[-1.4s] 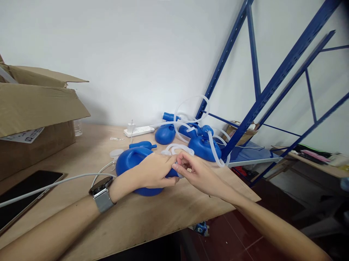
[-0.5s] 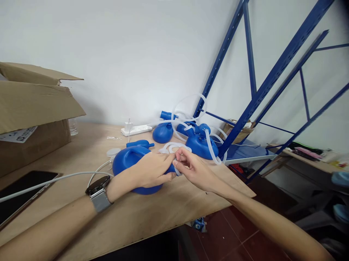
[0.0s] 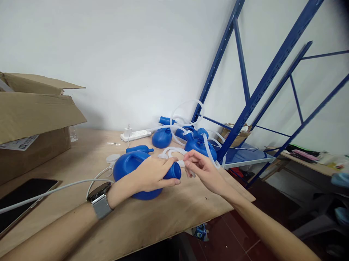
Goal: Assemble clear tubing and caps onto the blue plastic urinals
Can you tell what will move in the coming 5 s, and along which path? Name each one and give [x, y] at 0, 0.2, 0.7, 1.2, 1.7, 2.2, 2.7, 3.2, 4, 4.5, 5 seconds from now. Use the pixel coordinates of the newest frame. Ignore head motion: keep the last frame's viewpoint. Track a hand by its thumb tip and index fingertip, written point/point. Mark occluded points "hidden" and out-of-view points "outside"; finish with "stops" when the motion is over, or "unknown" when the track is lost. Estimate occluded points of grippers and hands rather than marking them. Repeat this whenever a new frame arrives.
large blue urinal jug: [135, 172] [135, 169] [140, 177] [139, 177] [139, 177] [138, 176] [139, 178] [139, 179] [122, 136] [83, 145] [84, 146]
white rim ring for jug: [182, 165] [182, 163] [181, 167] [172, 167] [173, 166] [174, 164] [176, 169] [175, 171] [144, 144] [85, 145] [70, 143]
left hand: [180, 181]/[175, 163] [176, 180]/[174, 164] [156, 183]/[159, 155] [157, 182]/[155, 159] [161, 177]/[152, 160] [164, 174]/[151, 161] [165, 177]/[152, 164] [167, 178]/[156, 161] [115, 161]/[111, 168] [110, 165]/[107, 167] [111, 166]/[103, 166]
right hand: [185, 160]/[184, 161] [184, 159]/[182, 160] [184, 168]/[178, 159] [175, 167]/[165, 157] [171, 158]/[161, 148] [164, 169]/[164, 148] [173, 149]/[157, 149] [167, 155]/[157, 150] [133, 154]/[127, 136] [75, 157]/[71, 132] unknown

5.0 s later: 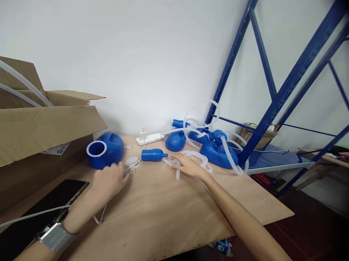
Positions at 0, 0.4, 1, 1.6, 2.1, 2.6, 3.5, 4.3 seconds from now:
small blue urinal cup with handle: [153, 154] [153, 154] [160, 146] [180, 146] [174, 151] [174, 152] [171, 157] [173, 161]
white rim ring for cup: hidden hidden hidden [131, 162] [132, 160] [133, 158] [160, 157] [160, 161]
clear cap with strap: [132, 162] [135, 158] [141, 142] [152, 184] stops
left hand: [130, 170]/[123, 169] [136, 162]/[136, 162] [145, 144]/[141, 134] [148, 164]/[152, 160] unknown

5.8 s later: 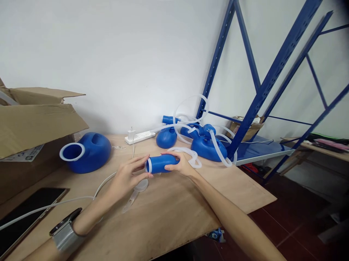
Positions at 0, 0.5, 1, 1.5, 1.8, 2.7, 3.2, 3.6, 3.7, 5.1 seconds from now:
small blue urinal cup with handle: [162, 164] [166, 160] [169, 158] [164, 167] [160, 173] [145, 163] [153, 169] [154, 170] [154, 172] [153, 177]
white rim ring for cup: [149, 165] [157, 159] [158, 157] [154, 161] [148, 165] hidden hidden hidden hidden [141, 185]
clear cap with strap: [141, 185] [140, 173] [139, 162] [147, 162] [146, 165] [129, 159] [142, 172] hidden hidden [140, 185]
left hand: [153, 172]/[153, 156] [158, 178]/[155, 151] [145, 165]/[145, 153] [152, 166]/[153, 151] [150, 168]/[151, 152] [134, 150]/[134, 156] [148, 158]/[152, 163] [152, 166]/[150, 174] stops
right hand: [163, 167]/[161, 153] [173, 158]/[164, 152] [173, 156]/[168, 149] [166, 153]/[158, 171] [162, 157]/[156, 179] [153, 175]/[150, 154] [161, 168]/[150, 160] [161, 169]/[148, 162] [159, 170]/[148, 163] [157, 171]/[149, 161]

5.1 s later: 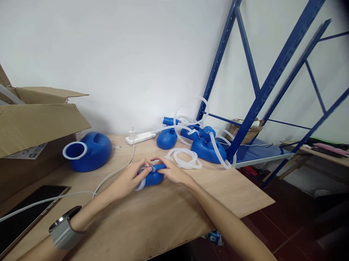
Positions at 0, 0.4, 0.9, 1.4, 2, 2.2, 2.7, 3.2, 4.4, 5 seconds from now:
small blue urinal cup with handle: [153, 177] [152, 177] [152, 178] [152, 179] [152, 178] [153, 173] [135, 154] [138, 162] [136, 160] [133, 160]
white rim ring for cup: [141, 184] [140, 184] [141, 186] [142, 188] [143, 186] [144, 174] [121, 155] [123, 163] [120, 162] [118, 162]
clear cap with strap: [140, 185] [139, 185] [139, 187] [141, 188] [141, 187] [143, 174] [119, 155] [121, 163] [118, 162] [116, 162]
left hand: [153, 167]/[152, 172] [153, 167]/[148, 174] [154, 169]/[152, 175] [153, 170]/[153, 175] [152, 167]/[153, 170] [157, 176]/[155, 161] [138, 151]/[125, 148] [139, 158]/[129, 154] [136, 157]/[125, 152] [135, 157]/[123, 153]
right hand: [157, 171]/[149, 161] [155, 170]/[150, 164] [152, 178]/[148, 162] [152, 172]/[151, 169] [153, 168]/[152, 170] [152, 162]/[153, 169] [165, 173]/[160, 166] [162, 166]/[158, 155] [167, 158]/[167, 143] [162, 172]/[156, 164]

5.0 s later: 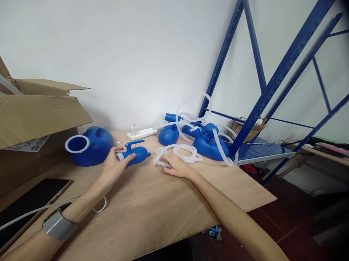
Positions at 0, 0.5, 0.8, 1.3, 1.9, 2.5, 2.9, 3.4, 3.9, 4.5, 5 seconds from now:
small blue urinal cup with handle: [136, 155] [141, 157] [143, 160] [142, 158] [143, 163] [145, 158] [132, 151] [136, 153] [141, 156] stops
white rim ring for cup: [121, 157] [122, 157] [124, 159] [123, 157] [124, 160] [127, 156] [112, 151] [116, 155] [121, 159] stops
clear cap with strap: [119, 157] [120, 157] [123, 159] [121, 157] [122, 160] [125, 156] [110, 151] [114, 155] [119, 159] stops
coiled clear tubing: [181, 154] [181, 151] [181, 152] [180, 150] [178, 152] [175, 149] [172, 141] [174, 141] [175, 144] [175, 143] [180, 145]
left hand: [138, 152]/[126, 149] [139, 154]/[132, 146] [142, 158]/[135, 149] [140, 156]/[134, 147] [143, 159]/[135, 150] [142, 151]/[136, 143] [126, 143]/[122, 142] [132, 146]/[127, 145] [136, 150]/[130, 147] stops
right hand: [164, 167]/[158, 160] [164, 163]/[159, 156] [164, 166]/[159, 159] [163, 167]/[161, 162] [158, 174]/[161, 169] [164, 161]/[167, 154] [174, 143]/[170, 148] [172, 146]/[170, 144] [163, 154]/[158, 150] [164, 153]/[164, 151] [164, 155]/[163, 151]

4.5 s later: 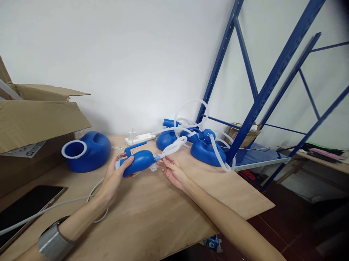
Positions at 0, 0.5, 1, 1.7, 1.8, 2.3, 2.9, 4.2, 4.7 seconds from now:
white rim ring for cup: [119, 165] [118, 167] [120, 172] [116, 165] [116, 166] [118, 166] [119, 167] [124, 172] [121, 169]
clear cap with strap: [117, 165] [117, 167] [118, 173] [114, 165] [115, 166] [116, 166] [118, 167] [122, 173] [120, 169]
coiled clear tubing: [173, 148] [177, 151] [174, 143] [161, 144] [162, 145] [162, 145] [163, 145] [162, 143] [158, 144]
left hand: [135, 155]/[130, 154] [135, 156]/[129, 154] [136, 163]/[125, 153] [130, 155]/[122, 150] [131, 155]/[122, 150] [133, 156]/[124, 150] [134, 157]/[126, 151] [138, 161]/[128, 156] [136, 158]/[125, 153]
right hand: [162, 158]/[162, 156] [161, 160]/[161, 156] [159, 161]/[160, 157] [161, 155]/[153, 163] [160, 156]/[154, 164] [162, 158]/[160, 165] [161, 160]/[160, 166] [163, 155]/[160, 163] [167, 155]/[159, 161]

